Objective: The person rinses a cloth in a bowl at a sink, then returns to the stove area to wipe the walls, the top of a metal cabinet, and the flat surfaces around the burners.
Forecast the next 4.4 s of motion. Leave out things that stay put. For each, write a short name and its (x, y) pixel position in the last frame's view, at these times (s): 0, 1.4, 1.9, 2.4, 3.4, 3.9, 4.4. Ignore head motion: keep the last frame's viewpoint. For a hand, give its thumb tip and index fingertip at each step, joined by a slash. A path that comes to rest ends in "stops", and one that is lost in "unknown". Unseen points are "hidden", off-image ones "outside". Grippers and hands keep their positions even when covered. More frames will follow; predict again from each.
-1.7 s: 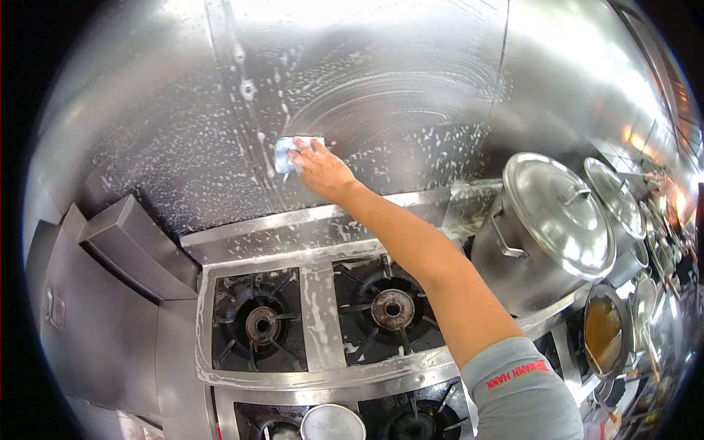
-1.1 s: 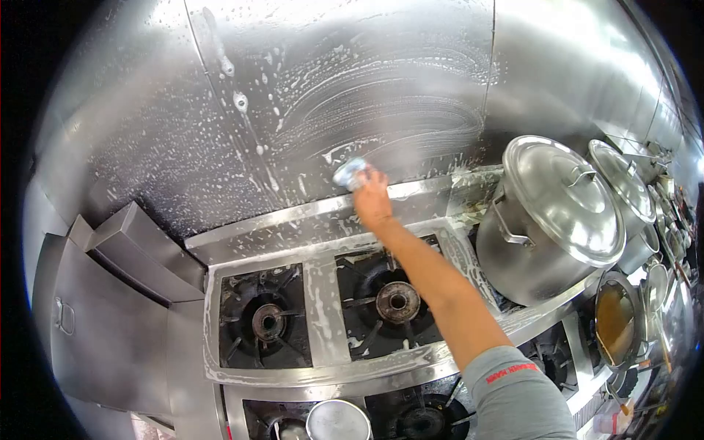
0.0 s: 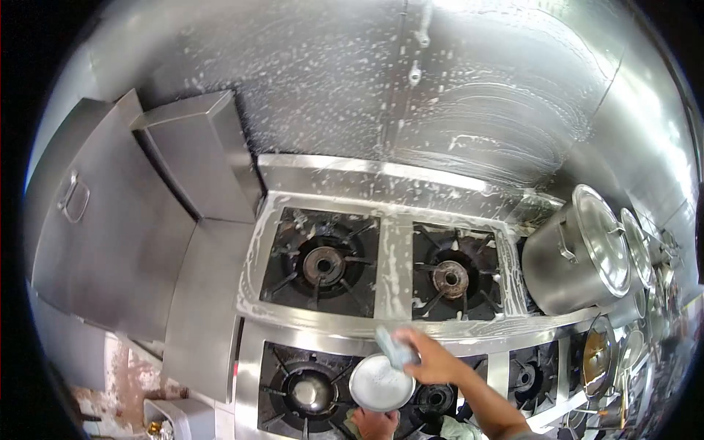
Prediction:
blue soapy sponge: (394, 348) (381, 377) (381, 377) (381, 377) (225, 345) (180, 236) (167, 115)
small metal pot of soapy water: (382, 383) (380, 378) (257, 404) (199, 358) (186, 345) stops
left hand: (391, 410)/(382, 401) outside outside outside (179, 385)/(180, 376) unknown
right hand: (404, 363)/(396, 330) (401, 382)/(394, 365) (276, 413)/(270, 392) (216, 364)/(213, 346) (185, 354)/(188, 332) unknown

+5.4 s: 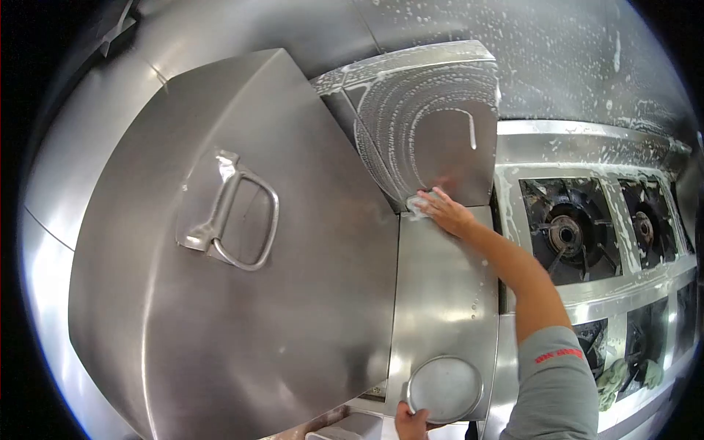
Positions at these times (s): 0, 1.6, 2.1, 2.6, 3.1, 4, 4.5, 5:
blue soapy sponge: (421, 205) hidden hidden (484, 204) (412, 266) (454, 381) (439, 407) (485, 389)
small metal pot of soapy water: (444, 389) hidden hidden (407, 423) (394, 434) outside outside outside

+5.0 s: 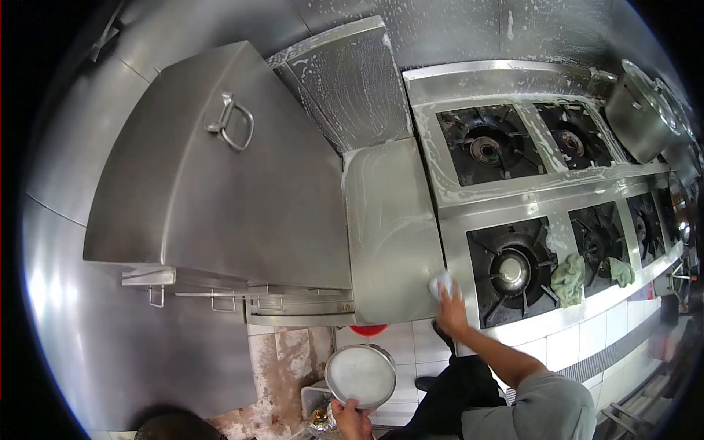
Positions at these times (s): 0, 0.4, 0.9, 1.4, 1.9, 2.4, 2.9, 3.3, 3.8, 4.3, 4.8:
blue soapy sponge: (442, 286) (445, 273) (504, 257) (466, 250) (467, 250) (448, 274) (321, 323) (258, 320) (339, 304) (260, 313) (345, 309)
small metal pot of soapy water: (361, 375) (379, 337) (446, 281) (471, 257) (467, 254) (464, 259) stops
left hand: (355, 399)/(343, 389) (370, 360)/(360, 351) (429, 300)/(419, 298) (457, 271)/(451, 277) (456, 267)/(450, 274) (383, 390)/(376, 376) outside stops
right hand: (440, 297)/(441, 274) (438, 286)/(446, 271) (506, 269)/(510, 241) (471, 264)/(462, 237) (472, 260)/(464, 231) (453, 282)/(439, 256) (331, 329)/(309, 324) (267, 328)/(255, 319) (342, 311)/(331, 298) (262, 316)/(264, 308) (338, 316)/(346, 306)

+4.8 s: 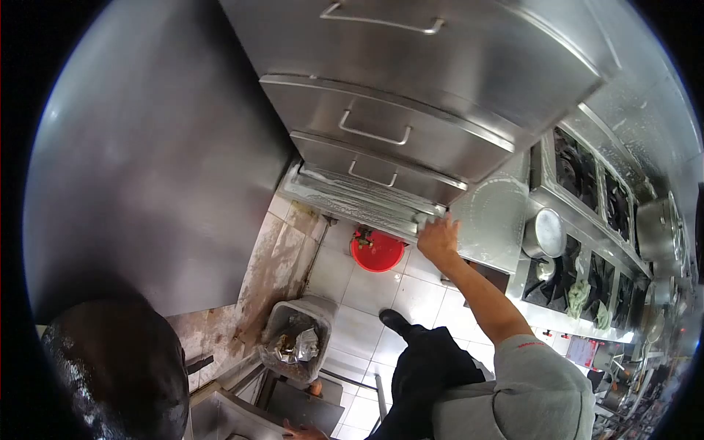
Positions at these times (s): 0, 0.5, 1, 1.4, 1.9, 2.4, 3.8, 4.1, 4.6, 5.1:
blue soapy sponge: (433, 224) (549, 225) (537, 254) (418, 241) (306, 207) (369, 229) (400, 237) (457, 237) (459, 247) hidden
left hand: (299, 429)/(286, 422) (299, 424)/(280, 420) (310, 430)/(288, 433) (309, 433)/(287, 434) (308, 434)/(291, 433) (309, 434)/(290, 431) (312, 436)/(299, 433) (303, 434)/(294, 426) (311, 431)/(292, 428) (382, 399)/(380, 393)
right hand: (424, 229)/(431, 222) (547, 231)/(552, 220) (534, 263)/(532, 250) (420, 250)/(411, 243) (313, 215)/(301, 208) (382, 239)/(367, 233) (408, 247)/(396, 243) (464, 250)/(454, 244) (459, 255)/(455, 248) (456, 244)/(453, 239)

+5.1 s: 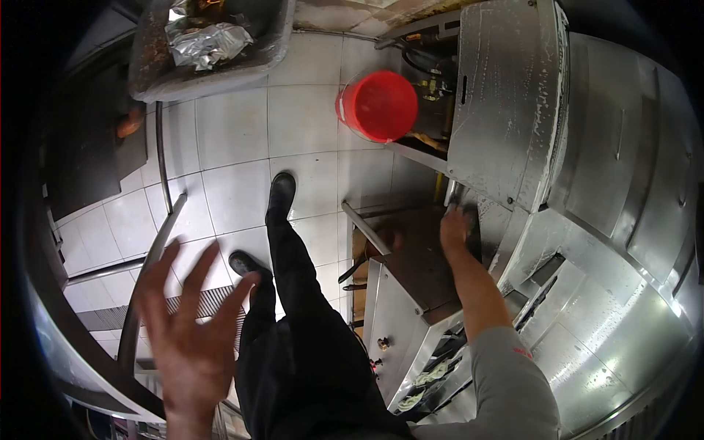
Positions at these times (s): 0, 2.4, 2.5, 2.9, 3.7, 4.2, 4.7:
blue soapy sponge: hidden hidden (448, 28) (373, 137) (510, 320) (500, 292) (621, 226)

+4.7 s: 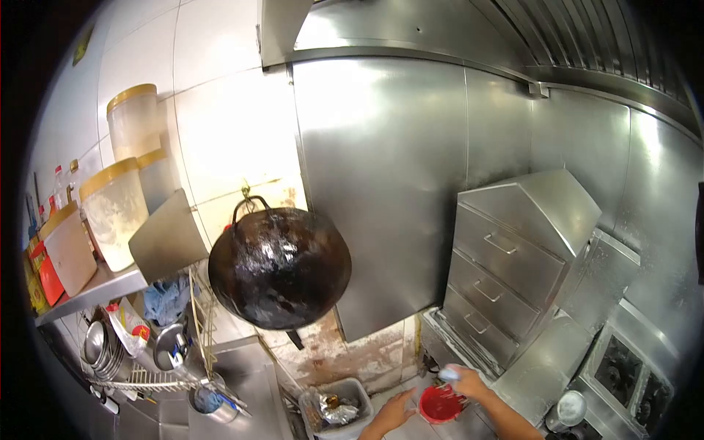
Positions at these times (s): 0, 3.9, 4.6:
blue soapy sponge: (450, 375) hidden (558, 393)

